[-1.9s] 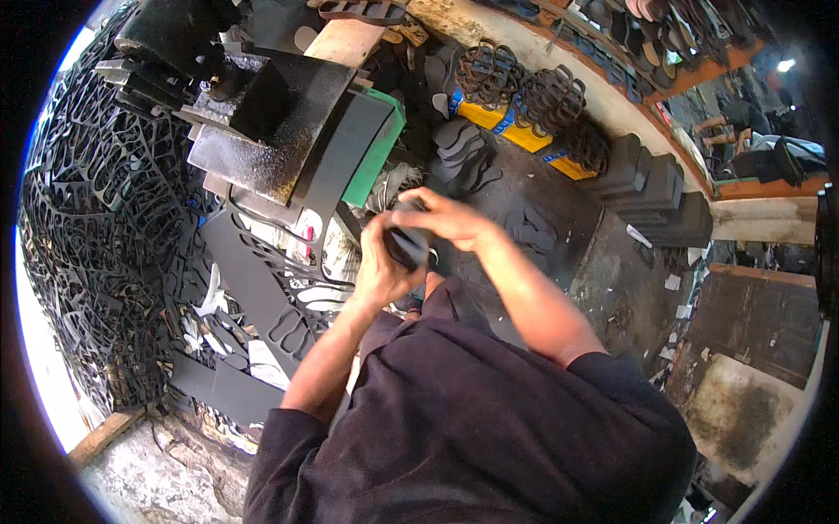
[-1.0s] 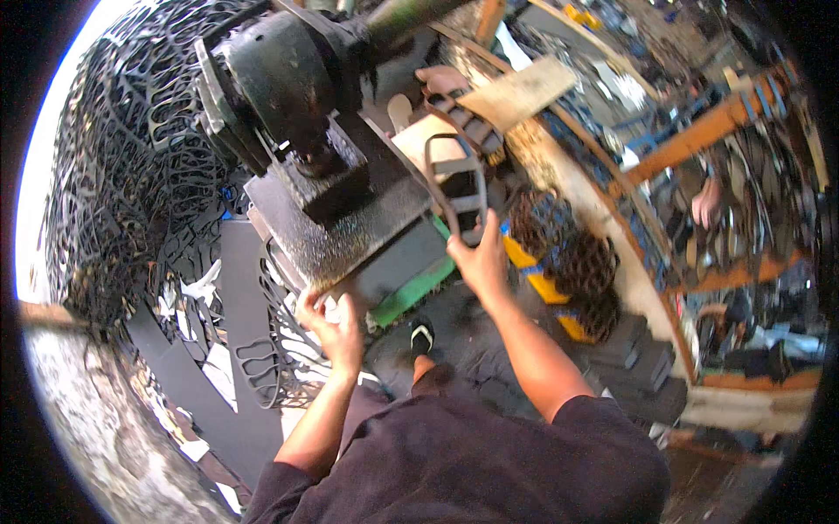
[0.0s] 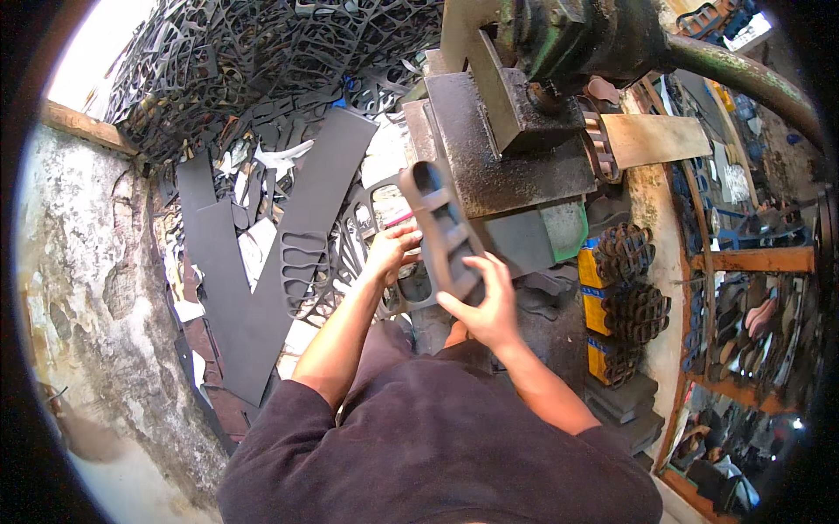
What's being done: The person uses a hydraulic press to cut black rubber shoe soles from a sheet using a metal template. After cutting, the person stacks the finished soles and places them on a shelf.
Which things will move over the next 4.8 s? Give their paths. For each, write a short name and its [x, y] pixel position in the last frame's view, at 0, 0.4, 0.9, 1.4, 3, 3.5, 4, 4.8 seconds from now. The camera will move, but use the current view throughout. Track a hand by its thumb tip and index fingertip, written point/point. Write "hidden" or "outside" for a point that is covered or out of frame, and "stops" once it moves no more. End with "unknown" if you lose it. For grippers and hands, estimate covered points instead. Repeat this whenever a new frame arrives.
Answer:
metal sole-shaped cutting die: [440, 229] [443, 211] [472, 229] [477, 234] hidden hidden [445, 230] [494, 288]
black rubber sheet with cut-outs: [406, 249] [409, 234] [429, 241] [430, 236] [464, 208] [419, 210] [475, 253] [519, 246]
long metal press lever: [754, 81] [754, 81] [754, 81] [754, 81] [631, 233] hidden hidden hidden
left hand: [418, 233]/[421, 229] [436, 216]/[435, 214] [456, 200]/[440, 176] [449, 200]/[434, 176] [632, 282]/[637, 263] [463, 219]/[463, 206] [437, 220]/[395, 212] [479, 308]/[480, 244]
right hand: [442, 298]/[469, 260] [440, 271]/[476, 234] [474, 272]/[510, 239] [487, 274]/[513, 243] [598, 271]/[631, 276] unknown

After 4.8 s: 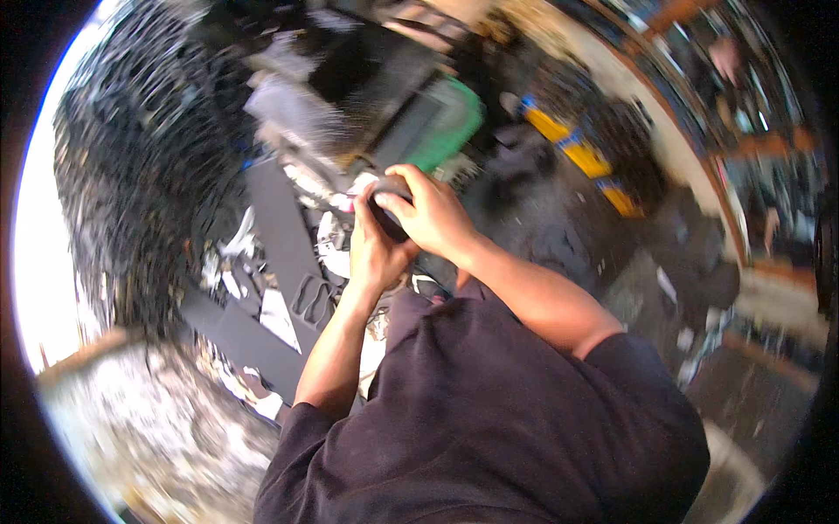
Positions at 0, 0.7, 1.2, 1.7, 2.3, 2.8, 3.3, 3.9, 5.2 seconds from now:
metal sole-shaped cutting die: [426, 26] [426, 26] [426, 26] [423, 23] [339, 200] [376, 175] [377, 173] [402, 138] hidden
metal sole-shaped cutting die: [388, 210] [435, 222] [478, 48] outside stops
black rubber sheet with cut-outs: [400, 144] [400, 144] [373, 165] [377, 200] [336, 226] [331, 219] [339, 207] [344, 197] [307, 170]
black rubber sole: [392, 203] [548, 282] hidden hidden hidden hidden hidden hidden hidden
left hand: [417, 233]/[369, 182] [437, 243]/[415, 190] [408, 185]/[375, 171] [353, 197]/[345, 199] [340, 213]/[339, 207] [343, 173]/[333, 169] [342, 178]/[331, 171] [309, 199]/[313, 196] [522, 118]/[519, 102]
right hand: [385, 205]/[393, 172] [535, 295]/[534, 298] [473, 98]/[508, 58] [437, 41]/[449, 32] [373, 235]/[377, 214] [408, 215]/[412, 168] [410, 215]/[408, 173] [420, 158]/[425, 122] [503, 127]/[532, 109]

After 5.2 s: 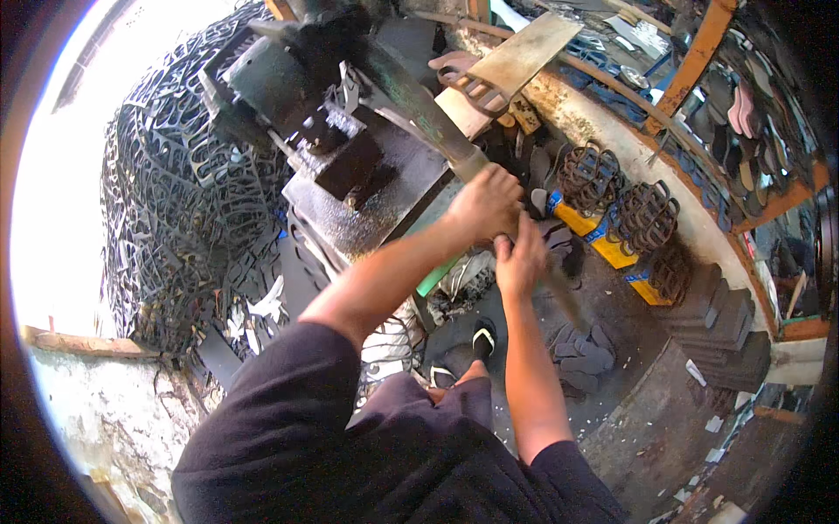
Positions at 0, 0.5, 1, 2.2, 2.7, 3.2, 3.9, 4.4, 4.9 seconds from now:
metal sole-shaped cutting die: hidden hidden [387, 298] [426, 358] [451, 252] [442, 118] stops
metal sole-shaped cutting die: [472, 89] [472, 89] [472, 89] [472, 89] [472, 89] [468, 94] [448, 263] [439, 281] [438, 278]
black rubber sheet with cut-outs: [321, 262] [333, 283] [387, 298] [383, 287] [383, 287] [399, 288] [405, 321] [402, 323] [398, 326]
long metal press lever: [472, 164] hidden hidden hidden hidden outside hidden hidden hidden
black rubber sole: hidden hidden hidden [475, 334] [526, 251] hidden hidden hidden hidden
left hand: [526, 222]/[523, 205] [395, 281]/[378, 273] [373, 294]/[342, 305] [429, 374]/[400, 327] [452, 279]/[403, 248] [426, 299]/[397, 271] [459, 355]/[444, 318] [453, 353]/[438, 315] [452, 351]/[438, 313]

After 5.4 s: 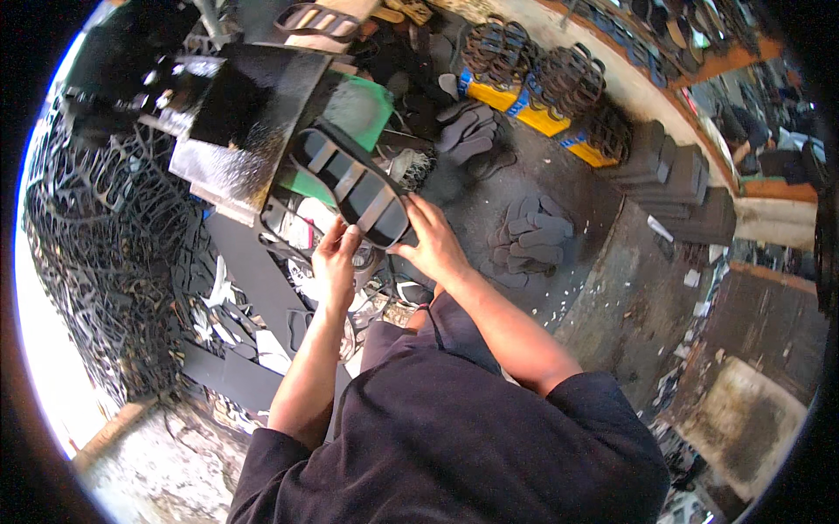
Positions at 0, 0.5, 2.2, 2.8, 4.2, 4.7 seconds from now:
metal sole-shaped cutting die: [350, 185] [349, 187] [312, 146] hidden [325, 220] [358, 217]
black rubber sheet with cut-outs: [321, 229] [320, 228] [258, 236] [231, 291] [304, 260] [311, 253]
left hand: [354, 229]/[346, 214] [349, 237]/[346, 224] [242, 231]/[240, 227] unknown
right hand: [394, 249]/[407, 198] [391, 251]/[403, 200] [322, 154]/[334, 125] unknown

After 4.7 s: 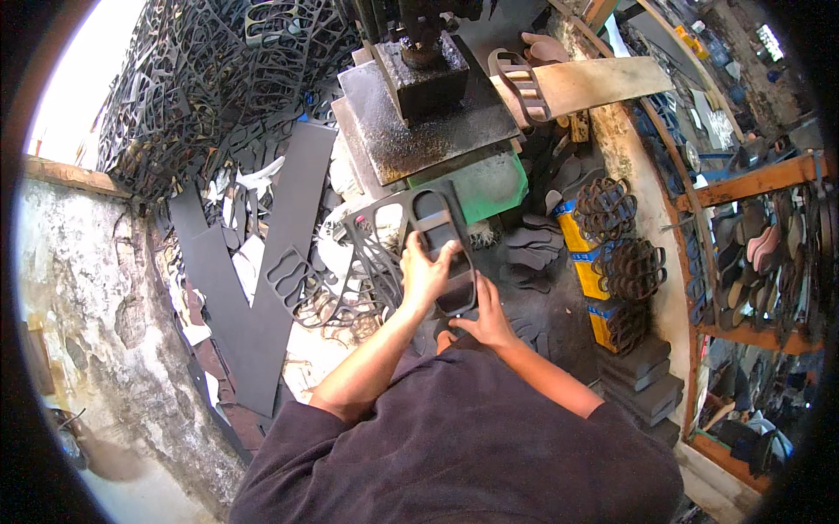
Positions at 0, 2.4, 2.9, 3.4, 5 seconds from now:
metal sole-shaped cutting die: [442, 252] hidden [430, 192] [378, 255] [329, 198]
black rubber sheet with cut-outs: [387, 242] [349, 191] [379, 211] [342, 275] [348, 74]
left hand: [452, 243]/[411, 227] [416, 264]/[413, 229] [430, 218]/[400, 204] [375, 235]/[362, 247] [301, 194]/[332, 177]
right hand: [453, 315]/[476, 267] [598, 255]/[639, 260] unknown

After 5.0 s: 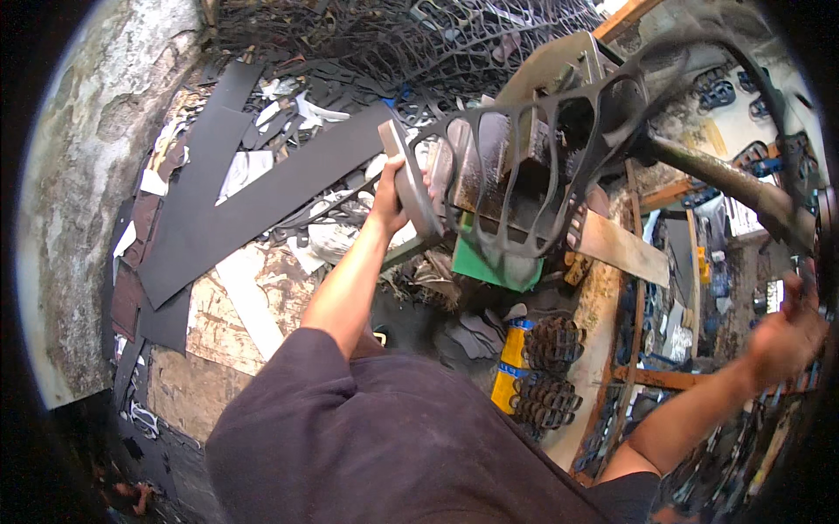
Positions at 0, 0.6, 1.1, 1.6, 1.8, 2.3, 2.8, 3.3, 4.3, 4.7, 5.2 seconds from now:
metal sole-shaped cutting die: [410, 181] [228, 294] [172, 252] [396, 142] [512, 259] [568, 345] [570, 203] [597, 233] hidden hidden hidden
black rubber sheet with cut-outs: [577, 144] [280, 290] hidden hidden hidden hidden hidden hidden hidden hidden hidden
black rubber sole: [417, 181] [227, 289] [168, 244] [403, 142] [528, 262] [543, 392] [547, 399] [429, 454] [397, 424] [384, 429] [349, 413]
stack of black rubber soles: hidden hidden hidden hidden hidden [419, 413] [419, 413] [419, 413] [390, 418] [379, 420] [348, 407]
left hand: [395, 159]/[421, 168] [214, 287]/[239, 275] [149, 240]/[161, 235] [391, 187]/[407, 118] [462, 282]/[515, 235] [535, 352]/[593, 330] [599, 191]/[584, 182] [603, 284]/[610, 265] [387, 414]/[402, 410] [392, 412]/[398, 413] [373, 407]/[385, 414]
right hand: [775, 245]/[789, 219] [275, 298]/[279, 284] unknown

